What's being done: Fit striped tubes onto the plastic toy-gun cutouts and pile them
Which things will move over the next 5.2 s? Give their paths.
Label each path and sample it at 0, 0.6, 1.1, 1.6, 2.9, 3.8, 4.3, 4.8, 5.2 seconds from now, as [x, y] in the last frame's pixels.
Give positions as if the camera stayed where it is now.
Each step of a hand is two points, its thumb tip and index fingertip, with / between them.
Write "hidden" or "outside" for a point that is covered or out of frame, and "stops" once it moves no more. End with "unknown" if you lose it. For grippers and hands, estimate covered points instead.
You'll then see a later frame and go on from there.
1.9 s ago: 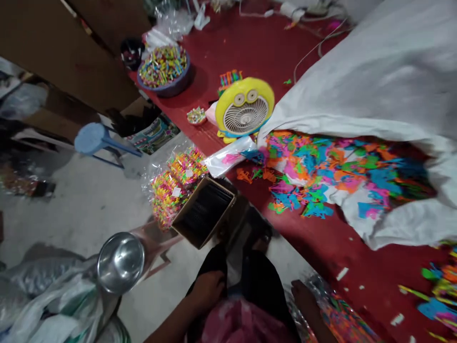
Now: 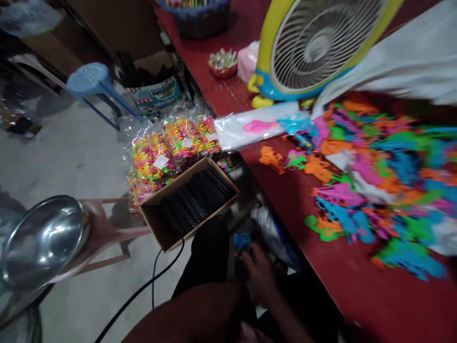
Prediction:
blue toy-gun cutout: [242, 242] outside outside outside outside outside [398, 283] [375, 257] [328, 221]
right hand: [242, 251]/[240, 252] outside outside outside outside outside outside outside outside

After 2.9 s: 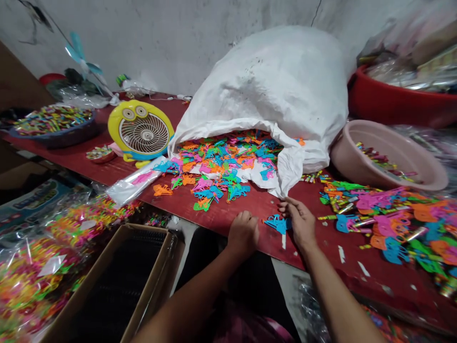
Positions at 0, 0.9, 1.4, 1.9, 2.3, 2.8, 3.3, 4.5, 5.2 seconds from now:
blue toy-gun cutout: [276, 225] [274, 205] [264, 205] [267, 203] [243, 200] stops
bunch of striped tubes: [310, 178] [310, 178] [310, 178] [310, 178] [310, 178] [310, 178] [293, 177] [274, 195] [270, 195]
left hand: [255, 225]/[257, 223] [236, 226]/[241, 218] [212, 262]/[221, 252] [257, 259]/[269, 256] [286, 231]/[297, 229] [291, 202]/[293, 191] [287, 191]/[284, 178] unknown
right hand: [289, 203]/[285, 198] [277, 206]/[281, 205] [265, 207]/[265, 208] [281, 207]/[279, 197] [316, 197]/[313, 189] [326, 174]/[324, 173] [293, 181]/[296, 175] [282, 208]/[278, 203] [282, 208]/[279, 206]

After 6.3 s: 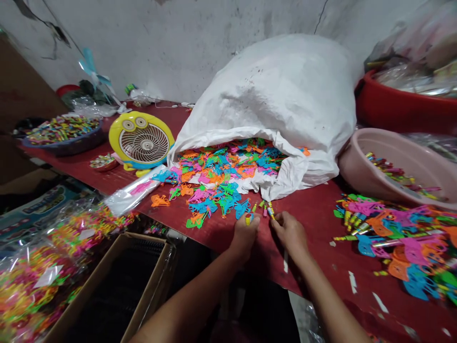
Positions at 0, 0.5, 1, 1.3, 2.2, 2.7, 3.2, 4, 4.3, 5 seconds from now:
bunch of striped tubes: [250, 218] [248, 218] [252, 224] [238, 217] [249, 215] [271, 232] [251, 220] [248, 239] [238, 231] [216, 215]
left hand: [259, 218]/[259, 219] [255, 216]/[256, 221] [253, 225]/[260, 224] [245, 218]/[244, 218] [261, 215]/[256, 213] [273, 228]/[271, 230] [261, 217]/[256, 219] [264, 238]/[262, 233] unknown
right hand: [270, 220]/[273, 223] [267, 213]/[272, 216] [259, 222]/[257, 223] [255, 210]/[253, 210] [266, 210]/[269, 210] [280, 233]/[275, 232] [272, 228]/[269, 225] [253, 248]/[243, 223] [246, 244]/[233, 226] [242, 211]/[247, 207]

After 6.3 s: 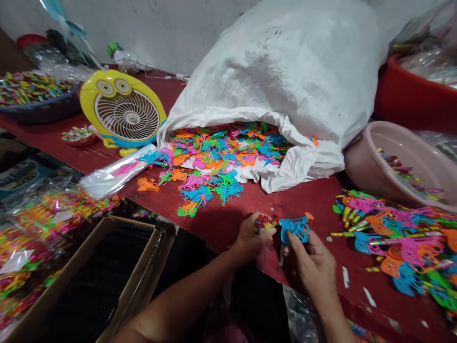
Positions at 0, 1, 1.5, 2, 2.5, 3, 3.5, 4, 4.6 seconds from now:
blue toy-gun cutout: [294, 229] [329, 229] [351, 228] [351, 228] [351, 228] [351, 228] [351, 228] hidden hidden
bunch of striped tubes: [263, 224] [250, 221] [211, 218] [238, 218] [249, 219] [249, 222] [252, 226] [239, 214] [231, 212]
green and orange toy-gun cutout bunch: hidden [229, 188] [224, 185] [255, 222] [276, 219] [276, 221] [274, 221] [365, 208] [357, 214]
blue toy-gun cutout: hidden hidden hidden hidden [283, 227] [282, 228] [281, 229] [257, 226] [257, 224]
left hand: [277, 230]/[269, 228] [262, 225]/[257, 225] [223, 212]/[219, 214] [253, 217]/[249, 217] [264, 221]/[257, 224] [265, 225]/[259, 225] [265, 228]/[260, 229] [253, 215]/[249, 214] [247, 210]/[242, 210]

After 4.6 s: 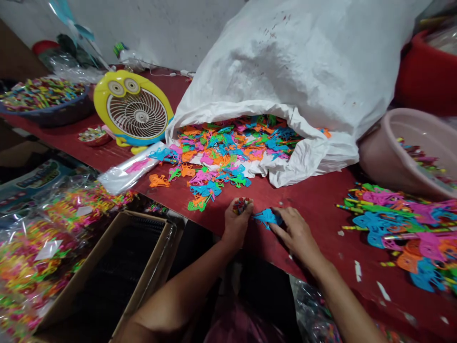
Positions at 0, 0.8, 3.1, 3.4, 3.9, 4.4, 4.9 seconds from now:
bunch of striped tubes: [241, 206] [257, 210] [245, 204] [236, 206] [245, 206] [263, 217] [264, 218]
blue toy-gun cutout: [267, 217] [279, 212] hidden [365, 203] stops
blue, green and orange toy-gun cutout bunch: hidden hidden [240, 178] [241, 179] [266, 203] [291, 218] [292, 213]
left hand: [256, 203]/[251, 204] [275, 212]/[270, 214] [258, 206]/[254, 199] [251, 202]/[247, 201] [259, 203]/[256, 203] [280, 218]/[278, 212] [280, 219]/[277, 213]
right hand: [272, 222]/[270, 212] [288, 222]/[297, 208] unknown

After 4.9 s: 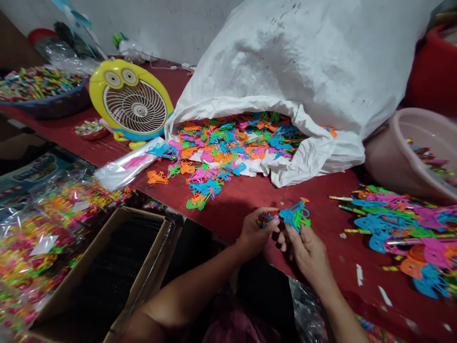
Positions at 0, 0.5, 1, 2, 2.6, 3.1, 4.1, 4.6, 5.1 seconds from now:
bunch of striped tubes: [265, 219] [266, 220] [266, 219] [239, 203] [237, 204] [255, 209] [265, 216] [271, 219] [243, 199]
blue, green and orange toy-gun cutout bunch: [295, 215] [294, 216] [295, 217] [377, 201] hidden hidden hidden hidden hidden
blue and pink toy-gun cutout bunch: hidden hidden hidden [237, 168] [243, 177] [274, 208] [290, 209] [292, 209] hidden
left hand: [282, 221]/[278, 214] [280, 220]/[277, 219] [279, 219]/[277, 218] [253, 203]/[249, 197] [247, 199]/[245, 201] [270, 210]/[266, 210] [275, 216]/[276, 213] [278, 219]/[281, 214] [253, 203]/[250, 194]

